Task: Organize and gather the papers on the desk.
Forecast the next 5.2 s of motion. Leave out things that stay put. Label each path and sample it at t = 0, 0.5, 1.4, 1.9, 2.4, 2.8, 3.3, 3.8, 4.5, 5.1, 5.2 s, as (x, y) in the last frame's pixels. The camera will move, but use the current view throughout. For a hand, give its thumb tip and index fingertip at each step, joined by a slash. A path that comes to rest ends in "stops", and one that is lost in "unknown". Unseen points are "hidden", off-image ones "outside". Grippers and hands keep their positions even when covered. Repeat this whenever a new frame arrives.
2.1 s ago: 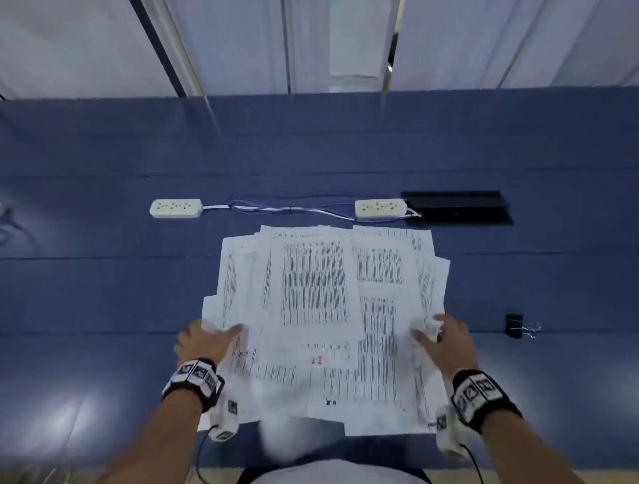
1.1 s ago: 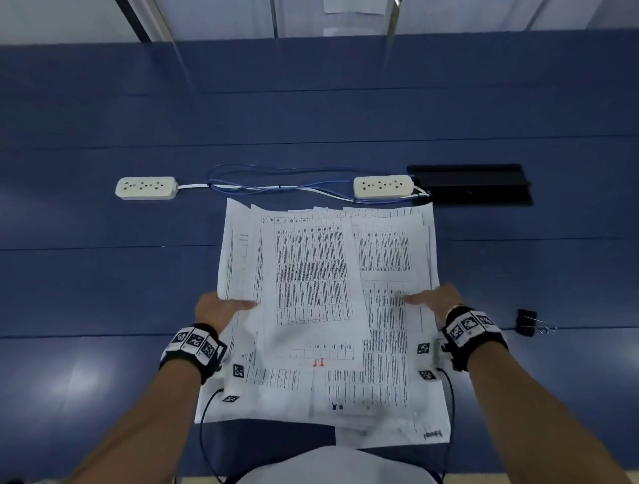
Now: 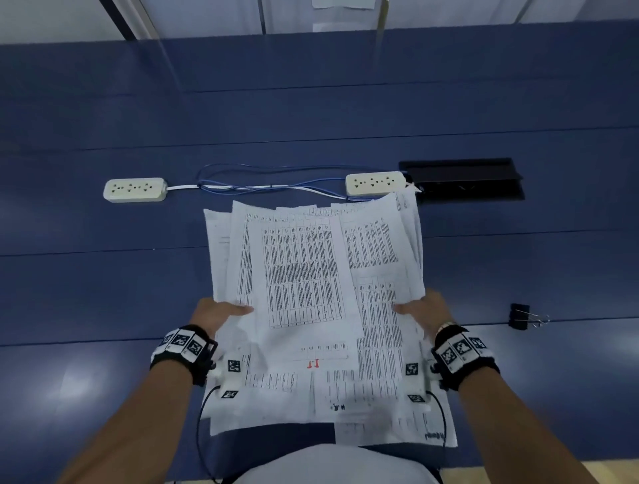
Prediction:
stack of printed white papers: (321, 317) (323, 322) (352, 319) (333, 273) (291, 270) (300, 327) (289, 329) (283, 335) (284, 343) (294, 331) (295, 335)
left hand: (257, 309)/(236, 305) (247, 320)/(224, 308) (219, 332)/(187, 328) (230, 327)/(214, 331) (209, 321)/(208, 324) (231, 325)/(199, 323) (209, 304)/(204, 306) (213, 286)/(210, 298) (240, 335)/(222, 313) (238, 302)/(221, 295) (216, 295)/(216, 296)
right hand: (391, 311)/(400, 301) (396, 311)/(402, 301) (459, 301)/(461, 285) (406, 247)/(403, 224) (332, 259)/(335, 252) (358, 295)/(371, 291) (371, 283)/(366, 288) (364, 291)/(363, 291) (355, 309)/(358, 310) (347, 298)/(353, 300) (348, 287)/(358, 295)

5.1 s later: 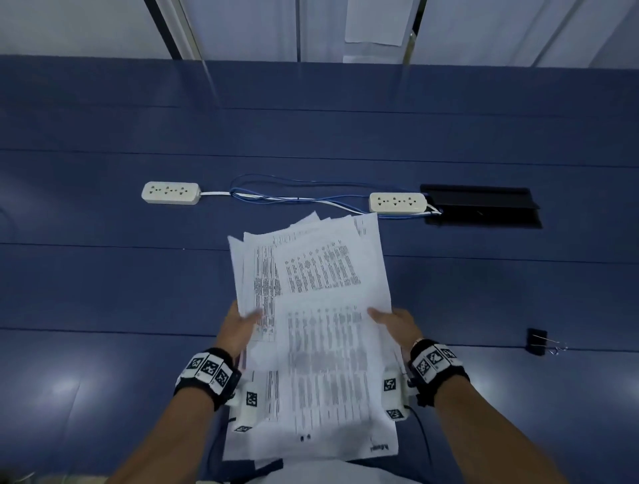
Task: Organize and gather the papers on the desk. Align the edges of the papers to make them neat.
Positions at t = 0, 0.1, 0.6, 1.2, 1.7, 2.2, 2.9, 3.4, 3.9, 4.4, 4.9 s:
stack of printed white papers: (313, 337) (314, 341) (319, 343) (325, 347) (332, 313) (358, 189) (347, 228) (346, 240) (354, 252) (349, 263) (351, 264)
left hand: (263, 305)/(244, 297) (242, 296)/(240, 298) (257, 280)/(251, 292) (296, 339)/(283, 338) (297, 315)/(276, 316) (292, 248)/(282, 226) (288, 274)/(281, 256) (290, 285)/(282, 247) (298, 289)/(291, 249) (299, 291)/(297, 268) (310, 296)/(290, 254)
right hand: (368, 309)/(372, 312) (370, 297)/(377, 308) (364, 312)/(394, 301) (359, 328)/(366, 328) (375, 318)/(379, 306) (405, 252)/(416, 228) (395, 274)/(401, 253) (388, 279)/(396, 260) (392, 289)/(392, 266) (391, 288)/(388, 270) (389, 287)/(388, 263)

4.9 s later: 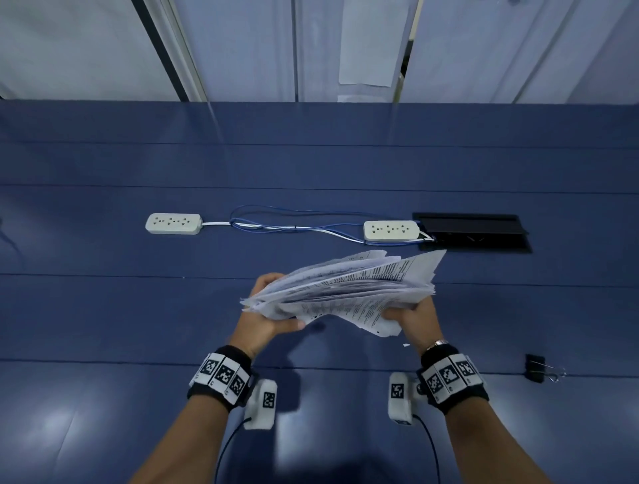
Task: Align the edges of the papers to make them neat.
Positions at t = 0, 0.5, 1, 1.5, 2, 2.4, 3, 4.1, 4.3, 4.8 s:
stack of printed white papers: (344, 291) (344, 286) (342, 296) (339, 286) (331, 281) (330, 281) (337, 288) (332, 282) (328, 273) (332, 281)
left hand: (305, 324)/(286, 282) (302, 317)/(300, 287) (304, 310)/(290, 290) (304, 287)/(297, 270) (290, 262)/(283, 252) (252, 228)/(287, 232) (298, 236)/(284, 239) (297, 292)/(288, 270) (297, 287)/(293, 264) (287, 289)/(280, 264)
right hand: (382, 314)/(380, 290) (378, 316)/(373, 287) (389, 304)/(384, 284) (379, 292)/(381, 279) (369, 292)/(373, 279) (368, 299)/(373, 281) (368, 298)/(375, 285) (377, 289)/(374, 275) (375, 286)/(370, 271) (383, 288)/(384, 264)

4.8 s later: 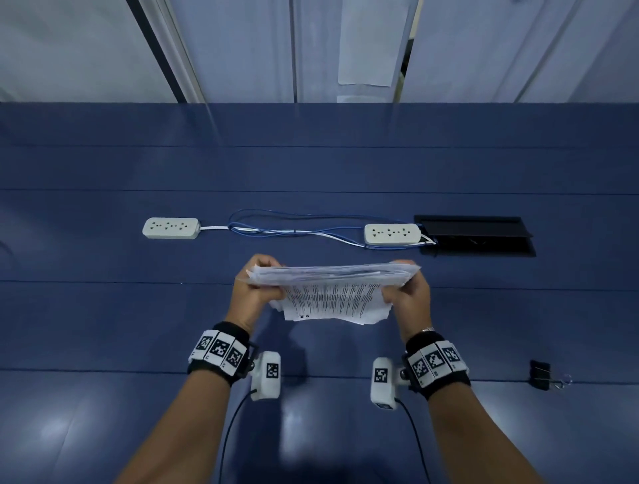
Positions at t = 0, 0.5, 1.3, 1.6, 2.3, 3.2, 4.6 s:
stack of printed white papers: (332, 289) (332, 284) (339, 285) (336, 304) (338, 293) (344, 250) (337, 268)
left hand: (286, 298)/(279, 272) (298, 282)/(283, 250) (301, 282)/(296, 263) (295, 300)/(296, 285) (298, 301)/(297, 285) (303, 263)/(299, 242) (279, 274)/(274, 255)
right hand: (385, 296)/(385, 272) (373, 290)/(376, 275) (375, 277)/(382, 261) (369, 301)/(369, 291) (374, 306)/(370, 287) (387, 267)/(390, 246) (387, 280)/(390, 269)

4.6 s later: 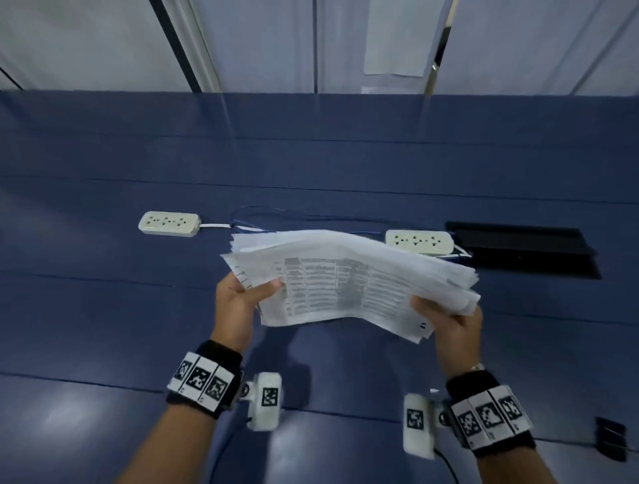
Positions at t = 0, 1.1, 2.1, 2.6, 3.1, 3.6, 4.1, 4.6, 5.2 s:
stack of printed white papers: (349, 282) (345, 274) (341, 281) (340, 294) (330, 265) (333, 252) (337, 300) (338, 290) (339, 285)
left hand: (277, 285)/(273, 262) (288, 285)/(286, 268) (279, 285)/(262, 258) (282, 292)/(277, 280) (280, 249)/(286, 229) (274, 259)/(261, 224) (288, 297)/(280, 284) (292, 292)/(290, 273) (295, 302)/(292, 278)
right hand: (412, 302)/(417, 289) (395, 288)/(405, 269) (403, 292)/(408, 267) (396, 303)/(400, 285) (374, 266)/(392, 212) (374, 270)/(375, 252) (377, 302)/(377, 286) (378, 306)/(375, 283) (375, 311)/(376, 300)

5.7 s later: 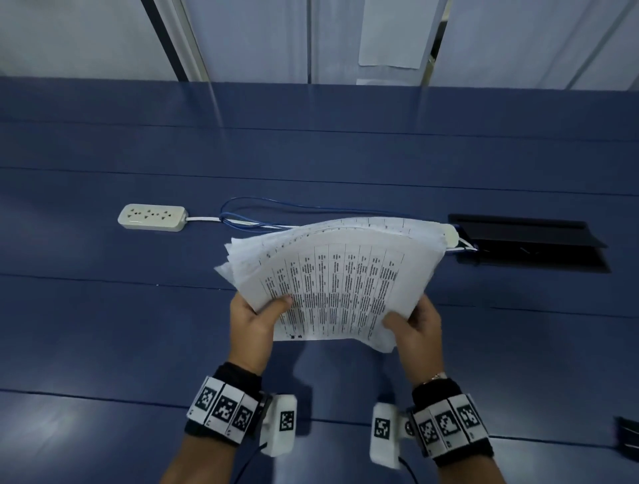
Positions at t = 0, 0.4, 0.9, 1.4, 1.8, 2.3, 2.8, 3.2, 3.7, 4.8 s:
stack of printed white papers: (337, 281) (341, 286) (328, 271) (331, 280) (335, 284) (335, 268) (339, 274) (327, 258) (331, 252) (345, 267)
left hand: (290, 299)/(287, 272) (297, 303)/(293, 278) (276, 258)/(287, 251) (269, 265)/(262, 247) (268, 291)/(266, 269) (267, 281)/(261, 259) (273, 282)/(270, 260) (287, 219)/(290, 203) (283, 256)/(278, 235) (290, 266)/(277, 240)
right hand: (384, 316)/(386, 290) (378, 327)/(379, 298) (389, 235)/(397, 174) (403, 270)/(396, 259) (397, 303)/(404, 282) (392, 285)/(399, 264) (390, 289)/(406, 265) (371, 229)/(365, 217) (381, 261)/(382, 255) (398, 276)/(399, 250)

